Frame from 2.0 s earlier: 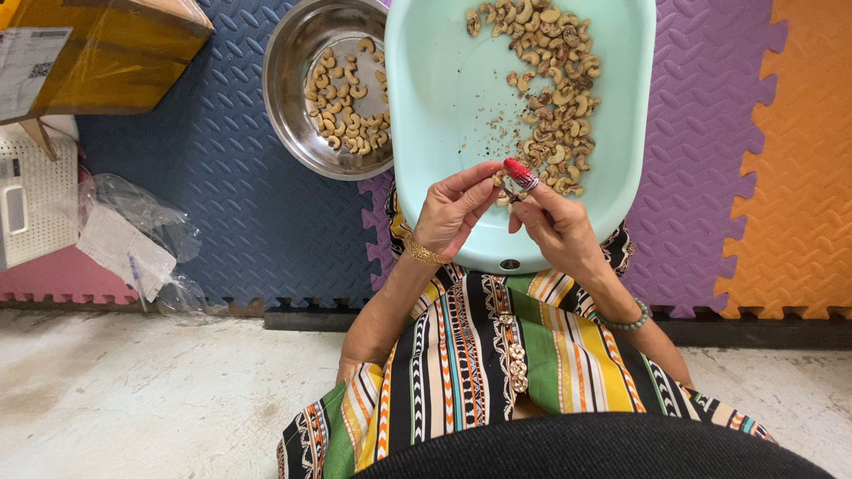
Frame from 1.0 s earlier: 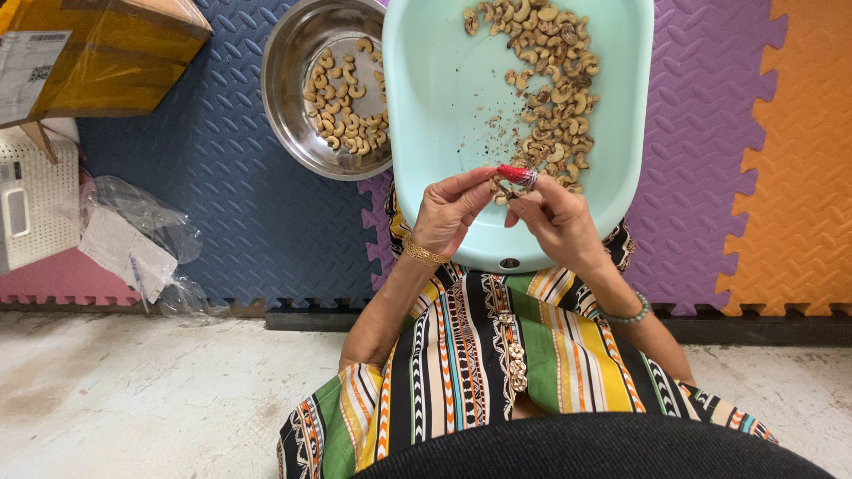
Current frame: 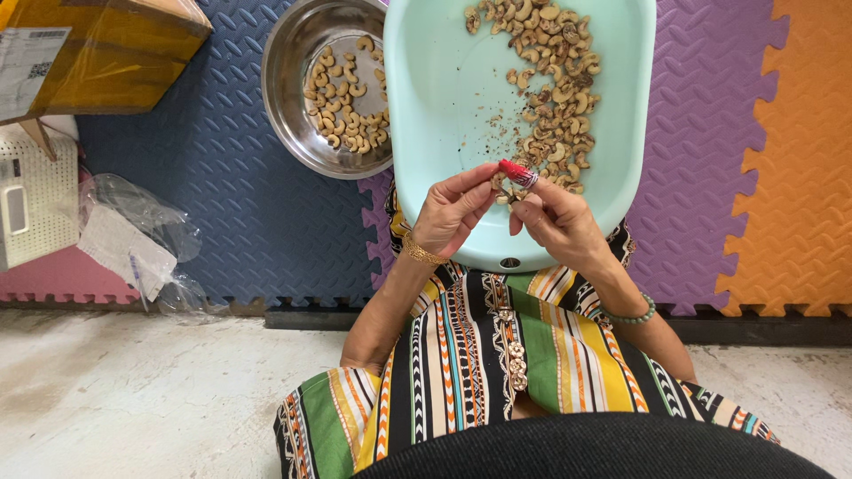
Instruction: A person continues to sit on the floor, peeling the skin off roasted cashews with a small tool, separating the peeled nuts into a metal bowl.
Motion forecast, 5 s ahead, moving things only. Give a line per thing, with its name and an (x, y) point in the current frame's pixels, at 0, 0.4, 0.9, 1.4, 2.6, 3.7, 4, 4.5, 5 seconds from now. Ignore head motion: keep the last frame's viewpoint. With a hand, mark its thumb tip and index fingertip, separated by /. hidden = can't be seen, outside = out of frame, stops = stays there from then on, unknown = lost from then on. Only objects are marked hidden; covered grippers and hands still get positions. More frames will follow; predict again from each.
right hand: (520, 207)/(510, 170) (517, 208)/(507, 172) (516, 202)/(505, 180) (525, 200)/(509, 193) (513, 208)/(504, 173) (517, 201)/(500, 181) stops

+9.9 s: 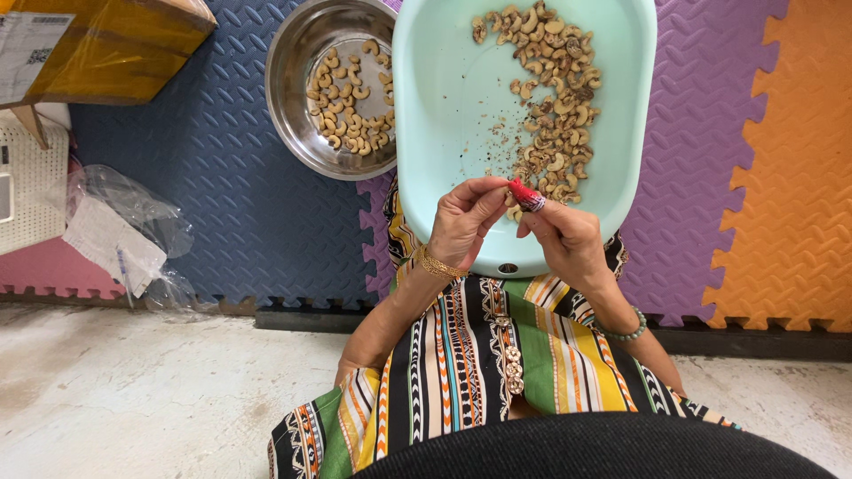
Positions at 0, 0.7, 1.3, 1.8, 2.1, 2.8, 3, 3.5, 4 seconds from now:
right hand: (528, 216)/(519, 200) (531, 210)/(522, 182) (527, 209)/(518, 188) (529, 206)/(521, 206) (533, 198)/(522, 190) (528, 213)/(517, 197) (526, 212)/(513, 208) (528, 210)/(518, 187) (535, 206)/(528, 173)

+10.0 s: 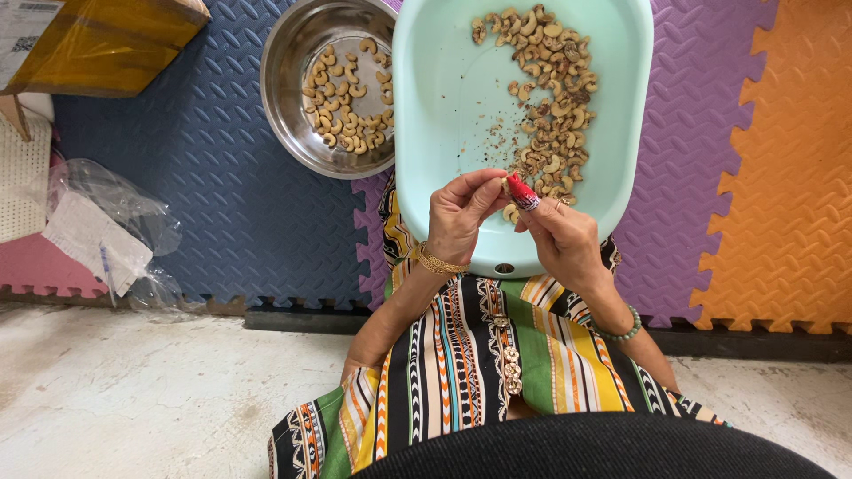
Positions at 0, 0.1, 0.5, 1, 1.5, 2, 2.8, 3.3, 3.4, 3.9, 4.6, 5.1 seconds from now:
cashew nut: (505, 185) (505, 185) (507, 188) (507, 190) (506, 193) (508, 194) (500, 183) (504, 184) (509, 179) (519, 179) stops
small metal peeling tool: (519, 202) (519, 202) (520, 201) (520, 203) (521, 204) (522, 204) (532, 198) (532, 195) (532, 196) (529, 196) (534, 196) (537, 196)
left hand: (498, 181)/(502, 171) (499, 181)/(503, 171) (498, 186)/(503, 174) (496, 187)/(501, 176) (497, 191)/(500, 177) (499, 192)/(501, 177) (487, 180)/(496, 167) (493, 171)/(499, 165) (501, 173)/(506, 161) (513, 180)/(513, 162) (519, 180)/(518, 167) (519, 183)/(517, 167)
right hand: (527, 212)/(516, 205) (528, 211)/(515, 206) (527, 209)/(516, 194) (528, 211)/(518, 206) (528, 215)/(516, 198) (528, 207)/(516, 194) (543, 210)/(532, 180) (542, 205)/(531, 178) (541, 208)/(530, 180) (535, 213)/(528, 183) (536, 206)/(532, 180) (545, 206)/(541, 178)

